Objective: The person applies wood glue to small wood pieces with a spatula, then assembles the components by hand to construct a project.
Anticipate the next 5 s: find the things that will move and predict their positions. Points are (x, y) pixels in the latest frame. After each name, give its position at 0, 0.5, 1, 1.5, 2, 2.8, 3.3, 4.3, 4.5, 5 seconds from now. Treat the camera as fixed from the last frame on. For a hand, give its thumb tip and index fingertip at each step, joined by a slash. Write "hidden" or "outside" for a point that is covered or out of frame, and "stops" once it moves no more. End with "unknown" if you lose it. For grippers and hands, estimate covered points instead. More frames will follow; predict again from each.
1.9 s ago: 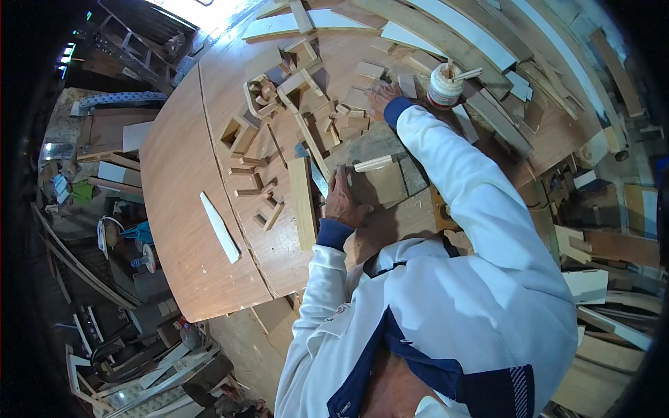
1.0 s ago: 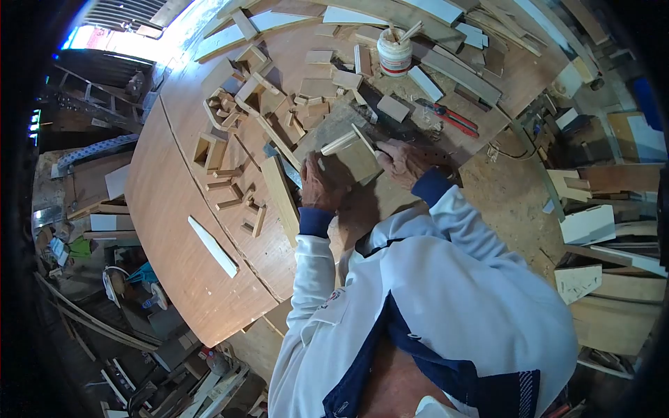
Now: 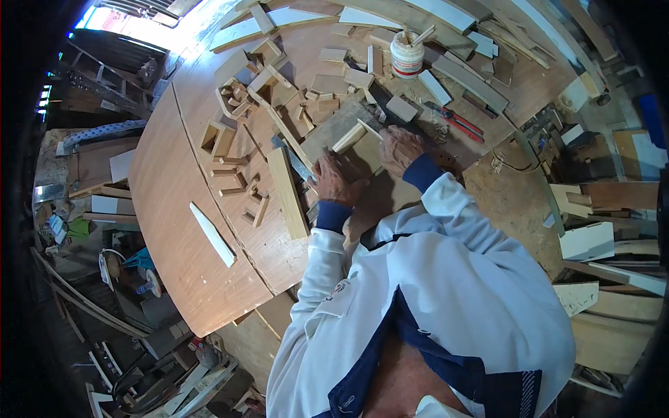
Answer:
thin rectangular wood panel: (371, 131) (371, 127) (373, 128) (387, 137) (386, 136) (383, 135) (385, 135) (379, 137) stops
wooden base with attached side wall: (358, 147) (364, 148) (365, 151) (372, 152) (370, 153) (371, 152) (371, 153) (370, 158) stops
left hand: (365, 183)/(325, 149) (379, 182)/(330, 151) (360, 130)/(349, 108) (367, 117)/(362, 118) (366, 118)/(360, 119) (365, 115)/(353, 118) (366, 114)/(349, 116) (356, 121)/(334, 124) (353, 121)/(328, 124) (356, 187)/(329, 160)
right hand: (382, 144)/(384, 138) (386, 141)/(388, 134) (390, 143)/(386, 129) (402, 153)/(406, 133) (398, 151)/(400, 143) (400, 151)/(403, 142) (402, 146)/(404, 137) (398, 147)/(395, 135) stops

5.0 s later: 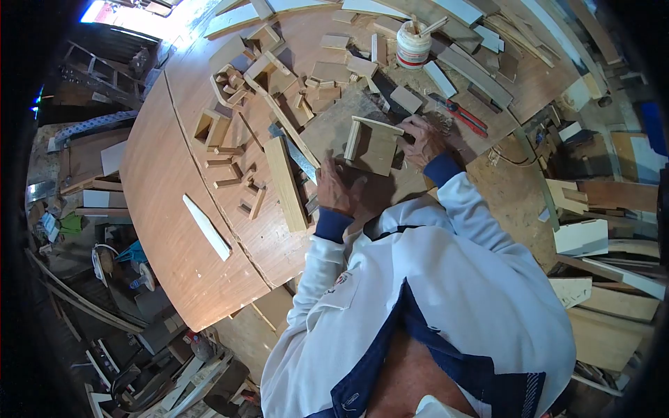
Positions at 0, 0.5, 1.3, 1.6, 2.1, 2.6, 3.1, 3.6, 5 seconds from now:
thin rectangular wood panel: (378, 125) (374, 124) (370, 114) stops
left hand: (358, 179)/(331, 151) (368, 175)/(329, 152) (339, 121)/(330, 112) (343, 108)/(341, 106) (342, 108)/(338, 110) stops
right hand: (399, 138)/(399, 127) (396, 131)/(395, 122) (393, 120)/(393, 109) stops

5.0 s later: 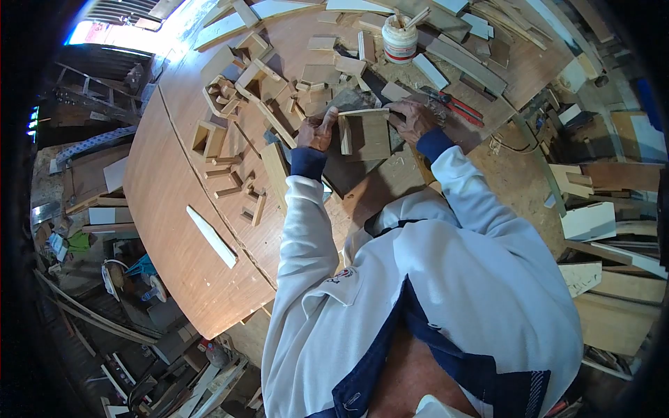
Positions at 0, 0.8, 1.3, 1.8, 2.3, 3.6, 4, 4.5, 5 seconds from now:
thin rectangular wood panel: (363, 113) (362, 112) (374, 110) (372, 113) (319, 95) (297, 121) (301, 122) (307, 121) (323, 106)
wooden base with attached side wall: (364, 137) (364, 137) (370, 137) (369, 137) (351, 114) (355, 121) stops
left hand: (335, 110)/(333, 115) (367, 166)/(322, 130) (365, 117)/(363, 107) (363, 117)/(364, 110) (323, 107)/(322, 98) (298, 128)/(295, 126) (303, 129)/(288, 115) (312, 130)/(306, 115) (322, 115)/(316, 106)
right hand: (387, 117)/(389, 107) (386, 115)/(388, 108) (400, 119)/(404, 106) (386, 151)/(388, 160) (377, 116)/(384, 118) (383, 108)/(383, 101) (363, 143)/(359, 117) (358, 148)/(352, 129) (382, 128)/(383, 104)

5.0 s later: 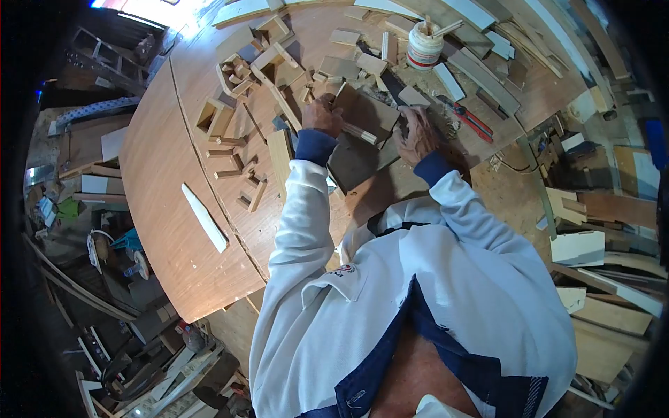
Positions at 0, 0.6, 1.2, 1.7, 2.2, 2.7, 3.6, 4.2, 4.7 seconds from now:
left hand: (338, 108)/(333, 99) (343, 110)/(340, 108) (335, 115)/(332, 105) (338, 115)/(335, 104) (337, 117)/(335, 110) stops
right hand: (397, 130)/(400, 107) (385, 129)/(398, 103) (382, 110)/(380, 97) (379, 120)/(371, 103) (377, 124)/(364, 104) stops

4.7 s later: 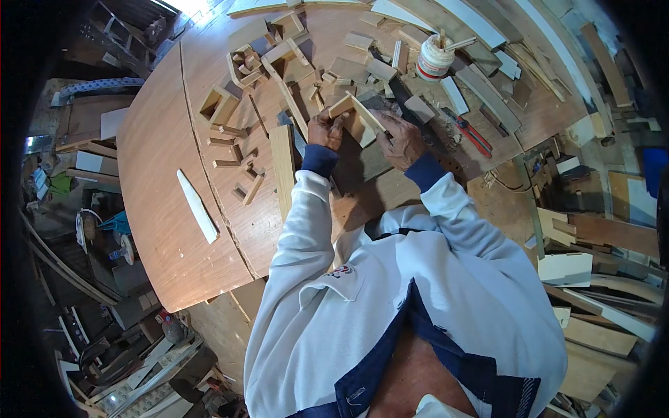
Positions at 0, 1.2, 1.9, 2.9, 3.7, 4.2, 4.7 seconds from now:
thin rectangular wood panel: (340, 107) (366, 103) (357, 110) (361, 106) stops
wooden base with attached side wall: (363, 121) (373, 132) stops
left hand: (347, 117)/(346, 111) (367, 116)/(352, 114) (366, 164)/(324, 118) (365, 158)/(326, 113) (366, 158)/(324, 114) (367, 158)/(326, 112) (367, 159)/(328, 109)
right hand: (381, 131)/(374, 111) (393, 123)/(395, 102) (381, 101)/(372, 94) (386, 99)/(377, 94) (388, 95)/(381, 89) (388, 97)/(382, 93) (385, 100)/(381, 95)

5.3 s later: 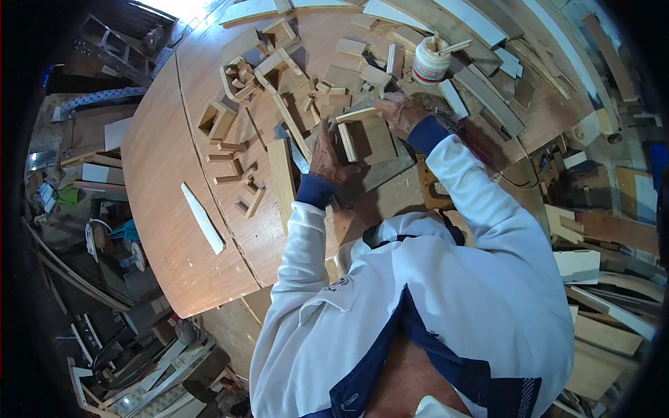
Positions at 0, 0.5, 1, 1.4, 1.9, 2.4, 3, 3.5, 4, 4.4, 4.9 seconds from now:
small thick wood block: (395, 60) (395, 60) (395, 60) (395, 60) (395, 60) (395, 60) (395, 60) (399, 57) (323, 58) (323, 135) (344, 134)
left hand: (358, 170)/(324, 117) (360, 169)/(326, 116) (356, 169)/(329, 115) (356, 169)/(325, 118) (355, 169)/(327, 116) (357, 169)/(330, 114) (370, 77)/(362, 60) (404, 59)/(377, 46) (323, 74)/(317, 74) (327, 148)/(317, 149) (349, 151)/(335, 145)

